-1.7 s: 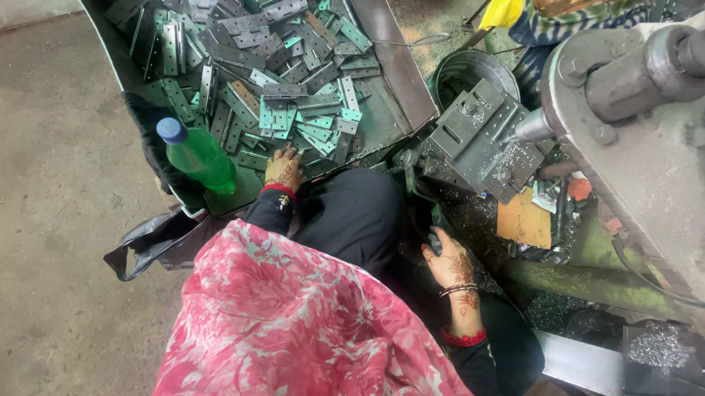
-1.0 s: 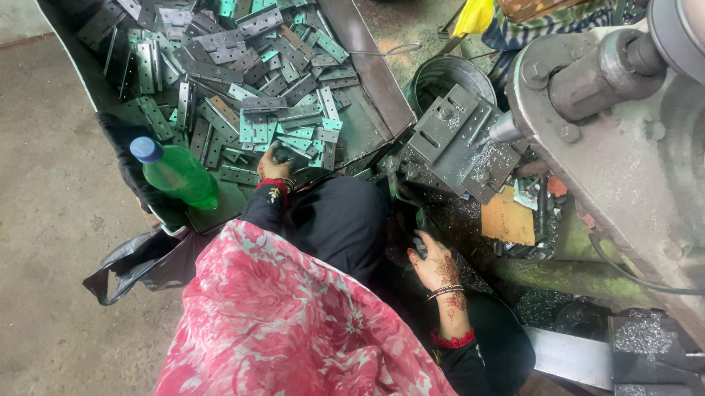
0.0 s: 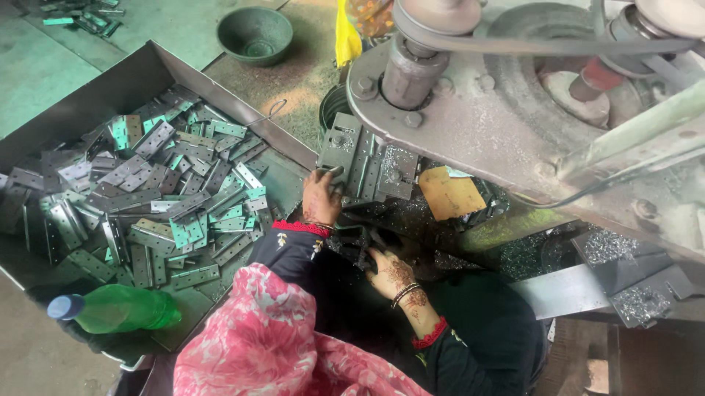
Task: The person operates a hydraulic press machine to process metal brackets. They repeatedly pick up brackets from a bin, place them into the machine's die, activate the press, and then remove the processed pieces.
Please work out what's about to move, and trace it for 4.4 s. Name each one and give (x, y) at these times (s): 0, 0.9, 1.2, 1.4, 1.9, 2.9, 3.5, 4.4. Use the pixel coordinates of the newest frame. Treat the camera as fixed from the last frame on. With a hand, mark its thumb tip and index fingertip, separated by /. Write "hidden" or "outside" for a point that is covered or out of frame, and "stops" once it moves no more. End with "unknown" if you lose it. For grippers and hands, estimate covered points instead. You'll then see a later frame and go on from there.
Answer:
steel hinge bracket: (332, 174) (362, 163) (365, 166) (365, 162) (364, 159) stops
dark machine lever handle: (366, 251) (364, 252) (368, 265) (365, 261) (366, 262) (367, 263) (367, 263) (363, 252)
left hand: (336, 193)/(335, 173) (356, 192)/(359, 170) (353, 190)/(361, 168) (356, 187)/(360, 176) (357, 190)/(358, 183) (358, 181)/(363, 163) (356, 174)/(361, 165) (358, 181)/(362, 169)
right hand: (367, 272)/(369, 248) (369, 279)/(371, 255) (366, 288)/(367, 262) (367, 282)/(369, 256) (366, 289)/(367, 261) (364, 285)/(366, 259) (365, 286)/(367, 262) (366, 276)/(369, 253)

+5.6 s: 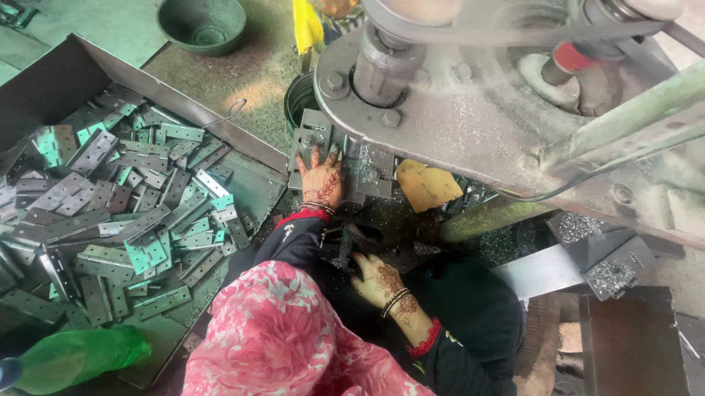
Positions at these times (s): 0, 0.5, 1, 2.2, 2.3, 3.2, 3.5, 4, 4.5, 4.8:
steel hinge bracket: (345, 150) (344, 156) (341, 182) (363, 191) (361, 192) (344, 174) (343, 171) (344, 163) (347, 157) (344, 155)
dark machine lever handle: (348, 254) (352, 272) (352, 264) (362, 282) (362, 282) (356, 265) (358, 271) (353, 265) (353, 261) (355, 268)
left hand: (336, 171)/(341, 154) (335, 171)/(341, 153) (340, 223)/(336, 206) (326, 187)/(330, 175) (321, 186)/(321, 166) (335, 199)/(340, 178) (335, 195)/(340, 172) (333, 183)/(339, 165) (338, 167)/(341, 152) (336, 179)/(340, 162)
right hand: (355, 281)/(355, 256) (353, 299)/(351, 270) (355, 292)/(351, 264) (378, 208)/(383, 200) (380, 207)/(387, 197) (361, 299)/(357, 264) (356, 304)/(353, 270) (359, 296)/(355, 266) (356, 290)/(355, 263) (355, 299)/(353, 269)

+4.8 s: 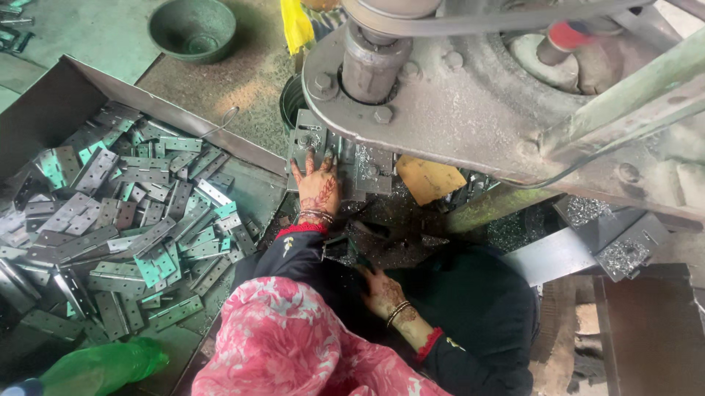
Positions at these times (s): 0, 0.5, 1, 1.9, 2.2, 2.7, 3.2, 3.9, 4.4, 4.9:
steel hinge bracket: hidden hidden hidden (157, 263) (174, 267) (320, 163) (339, 177) (339, 162) stops
left hand: (335, 179)/(337, 161) (337, 171)/(338, 152) (284, 190)/(278, 171) (169, 269)/(136, 264) (168, 272)/(140, 273) (337, 206)/(341, 175) (336, 221)/(340, 201) (336, 189)/(346, 174) (332, 189)/(336, 171) (328, 179)/(335, 160)
right hand: (362, 297)/(358, 266) (359, 297)/(355, 267) (365, 275)/(361, 251) (365, 278)/(360, 254) (361, 277)/(357, 255) (358, 278)/(358, 252) (359, 281)/(359, 254) (359, 281)/(359, 254) (362, 293)/(357, 262) (361, 290)/(356, 261)

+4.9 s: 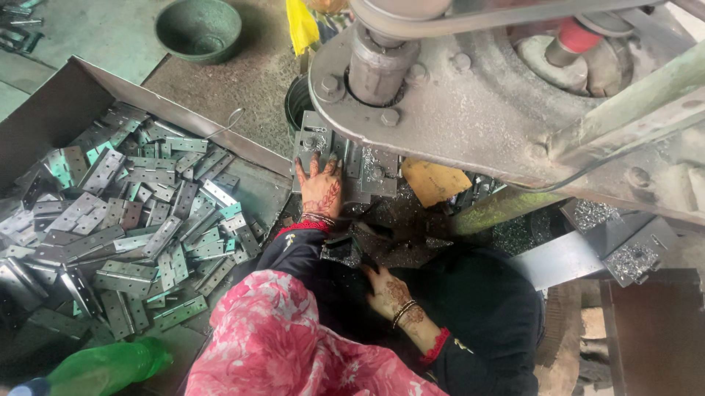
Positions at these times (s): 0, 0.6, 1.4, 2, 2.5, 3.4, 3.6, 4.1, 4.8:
steel hinge bracket: (346, 161) (346, 156) (344, 158) (343, 177) (361, 193) (345, 168) (344, 166) (346, 157) (343, 150)
dark machine lever handle: (366, 265) (365, 257) (359, 257) (360, 261) (369, 278) (360, 249) (364, 260) (362, 252) (362, 269)
left hand: (333, 179)/(341, 159) (336, 177)/(342, 155) (341, 192)/(338, 171) (332, 204)/(337, 187) (322, 192)/(326, 177) (341, 198)/(340, 171) (340, 192)/(338, 170) (336, 182)/(340, 163) (334, 167)/(339, 149)
right hand: (367, 292)/(362, 262) (367, 287)/(364, 257) (363, 284)/(361, 259) (362, 284)/(362, 246) (372, 208)/(380, 190) (361, 277)/(363, 245) (364, 296)/(361, 265) (366, 286)/(364, 258) (361, 299)/(355, 267)

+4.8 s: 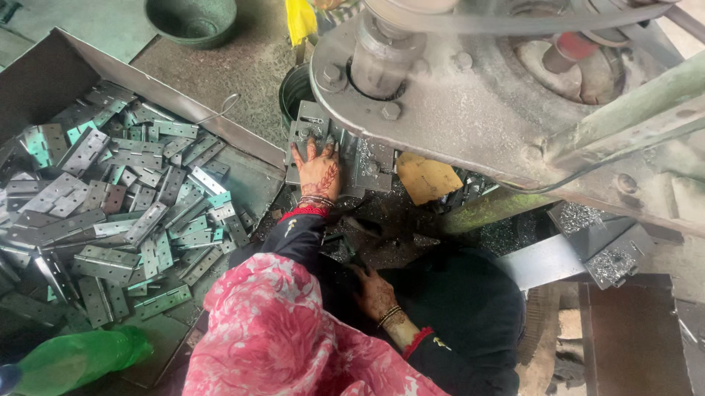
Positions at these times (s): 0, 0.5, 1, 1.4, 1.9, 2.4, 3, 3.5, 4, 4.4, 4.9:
steel hinge bracket: hidden hidden hidden hidden (156, 226) (339, 173) (342, 169) (344, 155) (342, 163) (343, 155) (342, 154)
dark machine lever handle: (356, 265) (355, 262) (359, 256) (355, 261) (355, 259) (350, 256) (356, 256) (356, 255) (355, 254) stops
left hand: (332, 162)/(338, 145) (337, 166)/(340, 147) (305, 176)/(300, 153) (205, 243)/(194, 232) (170, 245)/(152, 232) (321, 200)/(320, 180) (342, 213)/(341, 203) (338, 178)/(332, 175) (337, 200)/(332, 178) (333, 188)/(336, 171) (331, 188)/(335, 167)
right hand: (354, 295)/(349, 264) (356, 288)/(353, 261) (361, 276)/(358, 251) (356, 277)/(352, 257) (356, 278)/(352, 256) (354, 280)/(355, 254) (355, 281)/(352, 255) (357, 280)/(354, 255) (357, 282)/(354, 254) (358, 280)/(354, 256) (355, 276)/(355, 253)

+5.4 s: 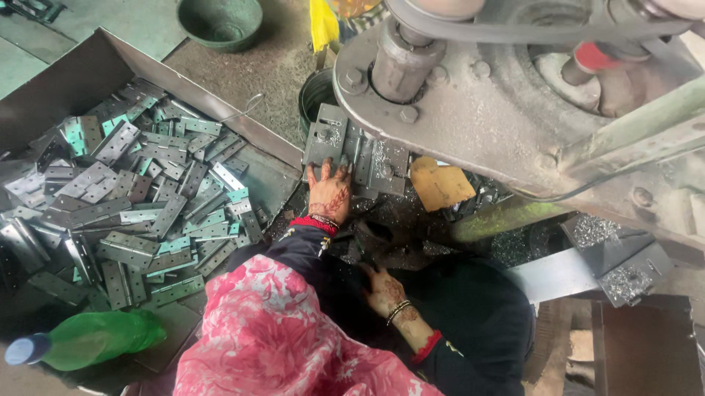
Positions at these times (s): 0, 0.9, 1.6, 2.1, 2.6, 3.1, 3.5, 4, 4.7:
steel hinge bracket: (357, 157) (353, 146) (356, 143) (352, 167) (352, 151) (347, 176) (347, 189) (356, 180) (349, 163)
dark machine lever handle: (362, 268) (362, 263) (362, 261) (355, 252) (355, 251) (355, 252) (370, 267) (370, 267) (364, 250)
left hand: (343, 187)/(351, 165) (341, 158)/(347, 142) (344, 157)/(355, 139) (338, 193)/(342, 171) (342, 168)/(345, 149) (338, 206)/(342, 184) (336, 200)/(335, 184) (325, 178)/(325, 155) (345, 187)/(345, 175)
right hand: (364, 290)/(363, 261) (359, 290)/(357, 261) (357, 291)/(357, 263) (357, 275)/(358, 250) (357, 276)/(356, 251) (355, 274)/(356, 251) (368, 245)/(378, 214) (372, 199)/(375, 189) (363, 268)/(366, 241)

